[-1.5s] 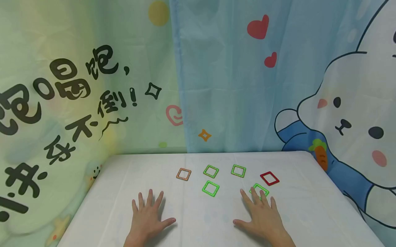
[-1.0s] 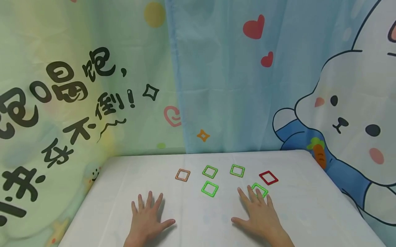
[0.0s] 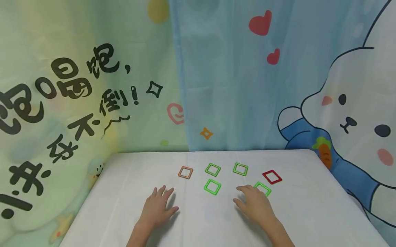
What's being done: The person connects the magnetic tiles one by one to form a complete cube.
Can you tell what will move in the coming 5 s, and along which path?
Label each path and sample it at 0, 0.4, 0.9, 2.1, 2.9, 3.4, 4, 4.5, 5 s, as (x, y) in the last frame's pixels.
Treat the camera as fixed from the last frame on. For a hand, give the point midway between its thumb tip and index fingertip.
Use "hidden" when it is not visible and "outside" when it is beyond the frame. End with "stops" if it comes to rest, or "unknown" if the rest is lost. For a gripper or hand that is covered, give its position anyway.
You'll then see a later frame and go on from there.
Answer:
green square magnetic tile: (212, 187) (212, 187) (212, 187) (212, 187) (210, 193) (210, 201) (209, 204) stops
left hand: (190, 193) (193, 193) (199, 191) (211, 193) (212, 189) (217, 195) (218, 199) stops
right hand: (246, 190) (239, 189) (236, 189) (231, 187) (226, 190) (225, 197) stops

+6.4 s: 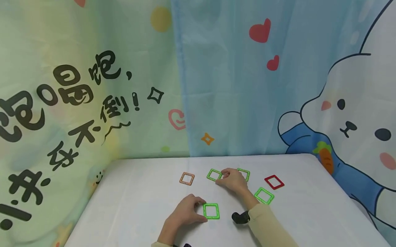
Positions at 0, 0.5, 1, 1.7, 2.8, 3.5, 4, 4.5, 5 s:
green and red square magnetic tile: (215, 176) (214, 175) (216, 174) (215, 180) (212, 196) (210, 199) stops
right hand: (231, 174) (230, 172) (231, 172) (230, 174) (228, 189) stops

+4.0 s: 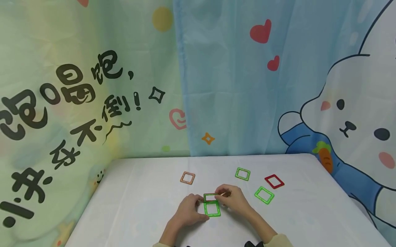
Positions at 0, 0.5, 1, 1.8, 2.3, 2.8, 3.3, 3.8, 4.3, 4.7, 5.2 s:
green square magnetic tile: (212, 209) (213, 210) (214, 210) (216, 212) (216, 212) (217, 213) stops
green square magnetic tile: (264, 196) (264, 196) (264, 196) (264, 196) (264, 196) (265, 195) (264, 194) (251, 194) (233, 197) (227, 202) (225, 203)
right hand: (227, 190) (227, 191) (227, 191) (264, 181) (277, 190) (278, 192) (279, 190) (265, 185) (247, 191) (243, 195) (240, 197)

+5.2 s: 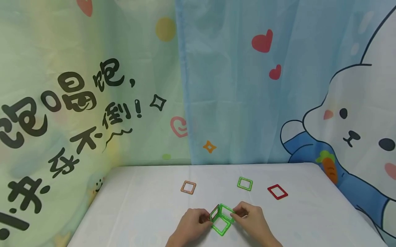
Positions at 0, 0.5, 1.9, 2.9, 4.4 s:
green square magnetic tile: (221, 225) (221, 225) (221, 225) (215, 232) (223, 232)
green and red square magnetic tile: (215, 213) (214, 213) (214, 219) (208, 223) (215, 229)
green square magnetic tile: (227, 213) (226, 214) (223, 213) (217, 219) (220, 219)
left hand: (224, 215) (225, 215) (227, 206) (223, 209) (231, 221)
right hand: (242, 207) (241, 208) (240, 206) (234, 214) (236, 209)

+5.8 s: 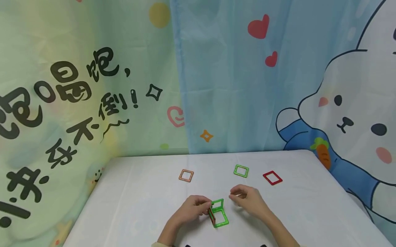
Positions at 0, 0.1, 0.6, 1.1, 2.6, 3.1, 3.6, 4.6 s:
red and green square magnetic tile: (272, 178) (272, 178) (272, 178) (272, 178) (275, 178) (275, 185) (257, 188) (245, 197)
right hand: (242, 189) (253, 183) (287, 171) (289, 176) (287, 175) (281, 176) (266, 183) (257, 190)

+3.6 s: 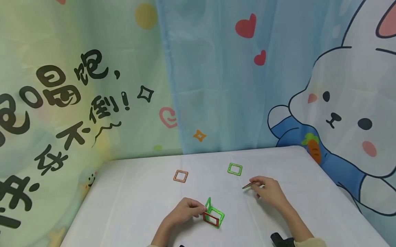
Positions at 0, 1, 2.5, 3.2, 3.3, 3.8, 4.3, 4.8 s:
red and green square magnetic tile: (250, 185) (238, 194) (218, 205) stops
right hand: (259, 180) (251, 188) (233, 199) stops

